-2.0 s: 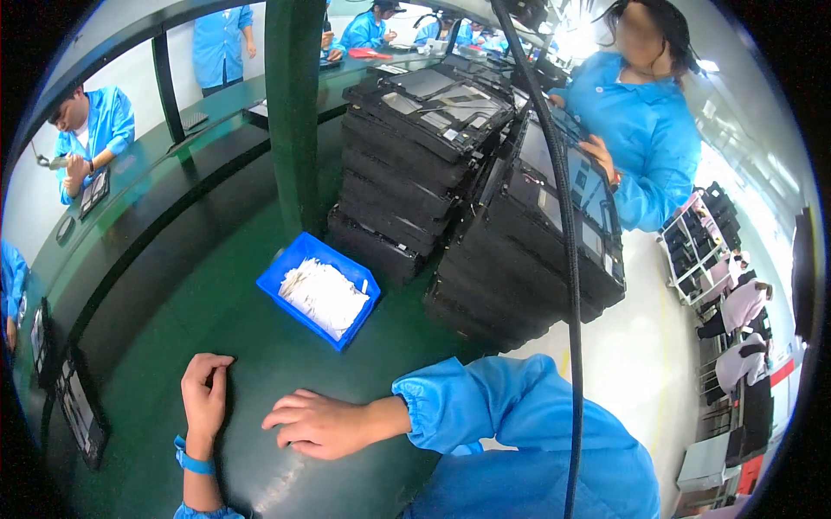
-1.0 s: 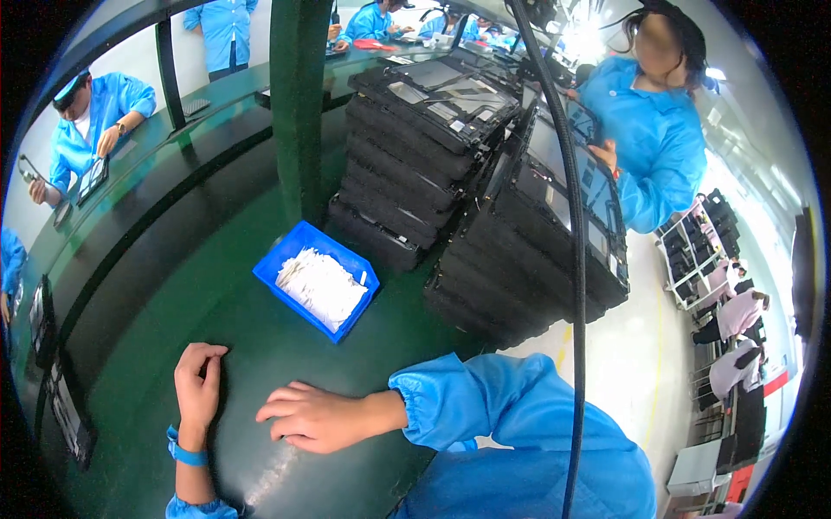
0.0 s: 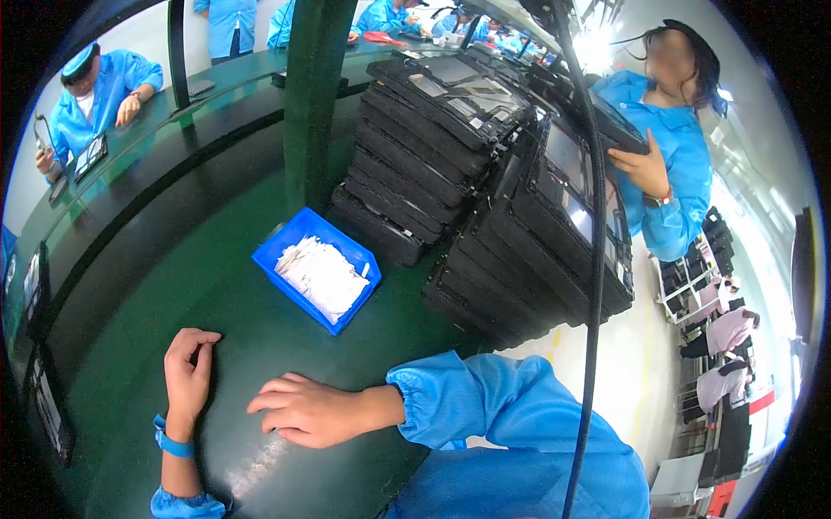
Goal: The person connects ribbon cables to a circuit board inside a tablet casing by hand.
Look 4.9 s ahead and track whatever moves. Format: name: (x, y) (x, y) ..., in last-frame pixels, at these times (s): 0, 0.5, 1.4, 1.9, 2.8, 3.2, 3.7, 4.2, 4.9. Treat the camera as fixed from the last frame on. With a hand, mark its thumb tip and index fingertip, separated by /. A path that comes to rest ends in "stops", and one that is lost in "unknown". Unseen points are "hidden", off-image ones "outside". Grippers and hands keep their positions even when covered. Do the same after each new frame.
left hand: (205, 346)/(212, 339) (207, 344)/(214, 337) (221, 335)/(229, 327) (234, 335)/(244, 325) (201, 339)/(209, 334) stops
right hand: (287, 435)/(275, 432) (288, 434)/(277, 430) (307, 422)/(286, 420) (319, 422)/(296, 420) (291, 444)/(276, 440) (288, 445)/(274, 440) (287, 447)/(271, 442) (289, 445)/(272, 442) (294, 442)/(277, 439)

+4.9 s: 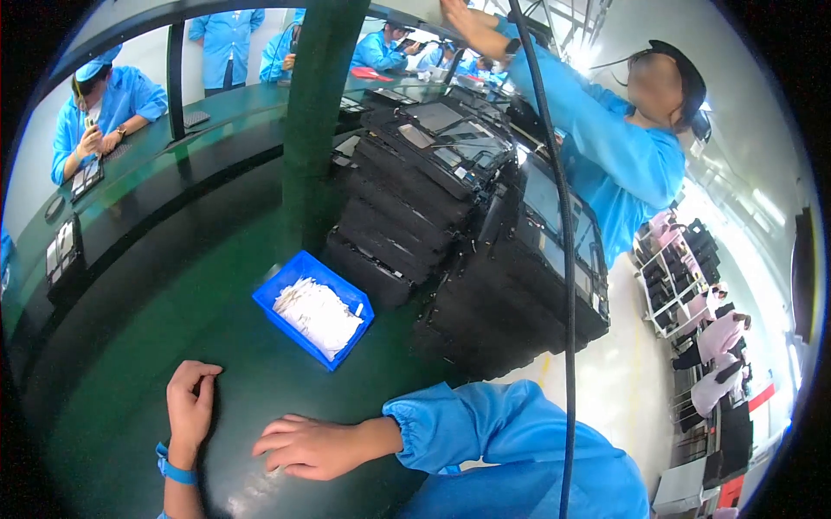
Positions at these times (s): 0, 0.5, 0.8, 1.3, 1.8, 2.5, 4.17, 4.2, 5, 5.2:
black tablet casing with silver panel: hidden (344, 162) (344, 162) (344, 162) (344, 162) (344, 162) (344, 162) (344, 162) (249, 175) (323, 191)
left hand: (207, 379)/(212, 373) (207, 378)/(213, 373) (205, 379)/(211, 372) (201, 380)/(208, 374) (206, 382)/(213, 376) (223, 373)/(230, 366) (206, 260)/(208, 270) (211, 249)/(210, 261) (179, 204)/(187, 210) (274, 212)/(272, 223)
right hand: (294, 474)/(277, 471) (288, 470)/(275, 467) (288, 473)/(274, 469) (286, 479)/(275, 474) (289, 478)/(277, 473) (308, 470)/(289, 465) (272, 488)/(257, 485) (273, 489)/(258, 487) (257, 518)/(247, 516) (282, 465)/(276, 457)

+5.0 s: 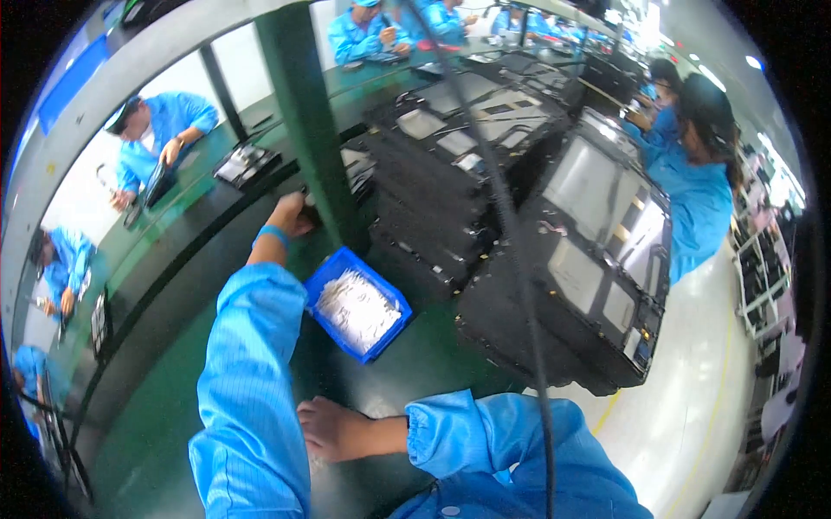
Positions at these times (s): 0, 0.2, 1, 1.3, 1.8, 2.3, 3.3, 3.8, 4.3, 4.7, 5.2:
black tablet casing with silver panel: (351, 174) (434, 179) (407, 182) (427, 182) (342, 196) (255, 306) (338, 415) stops
wide black ribbon cable: hidden hidden hidden hidden hidden (268, 289) (355, 485) (347, 489) (336, 501) (344, 504) (362, 449)
left hand: (304, 195)/(312, 199) (393, 199)/(393, 208) (400, 201)/(391, 208) (418, 196)/(420, 202) (319, 203)/(309, 205) (206, 310)/(212, 302) (326, 448)/(327, 444) (335, 466)/(337, 460) (341, 477)/(346, 481) (351, 478)/(348, 481) (332, 443)/(332, 440)
right hand: (307, 443)/(299, 439) (349, 412)/(348, 404) (349, 420)/(339, 404) (359, 408)/(350, 389) (337, 422)/(328, 416) (354, 415)/(342, 424) (357, 382)/(343, 375) (356, 434)/(346, 425) unknown

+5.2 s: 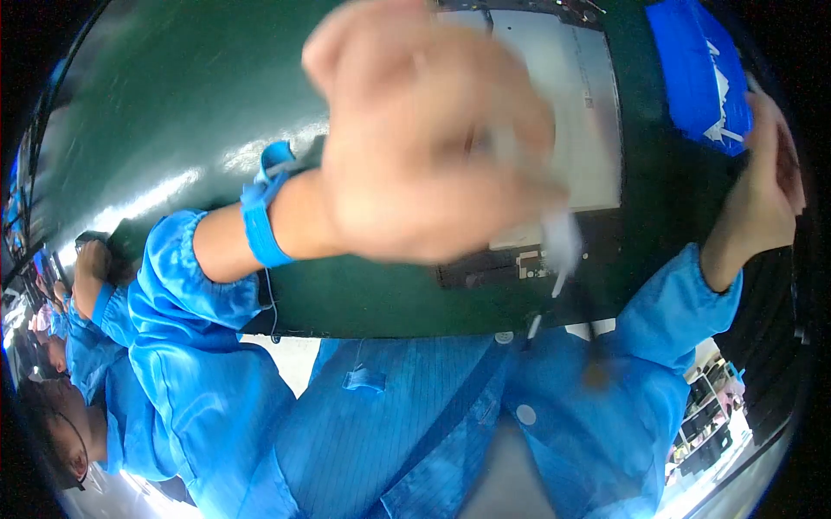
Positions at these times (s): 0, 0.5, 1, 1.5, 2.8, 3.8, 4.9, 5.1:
wide black ribbon cable: (571, 266) (517, 120) (518, 130) (496, 128) (497, 222) stops
narrow black and gold ribbon cable: hidden hidden hidden hidden (594, 140) (570, 140) (563, 128) (564, 125)
left hand: (492, 202)/(511, 204) (490, 80)/(481, 78) (439, 43)/(442, 21) (451, 58)/outside (554, 139)/(562, 144) (523, 147)/(530, 130) (498, 133)/(502, 109) (497, 129)/(505, 107)
right hand: (746, 101)/(744, 82) (684, 127)/(675, 76) (538, 317)/(507, 219) (589, 249)/(555, 230) (748, 124)/(754, 110) (576, 244)/(563, 229) (579, 241)/(564, 224) (581, 240)/(567, 223)

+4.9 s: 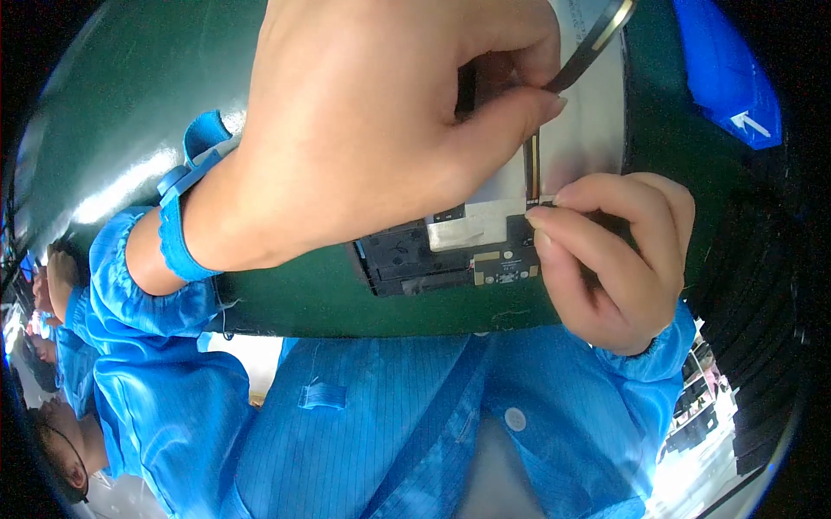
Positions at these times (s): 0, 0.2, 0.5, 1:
left hand: (462, 95)/(467, 64) (461, 91)/(471, 61) (469, 98)/(481, 65) (496, 94)/(525, 39)
right hand: (566, 229)/(548, 211) (568, 228)/(551, 209) (568, 228)/(551, 210) (547, 249)/(539, 220)

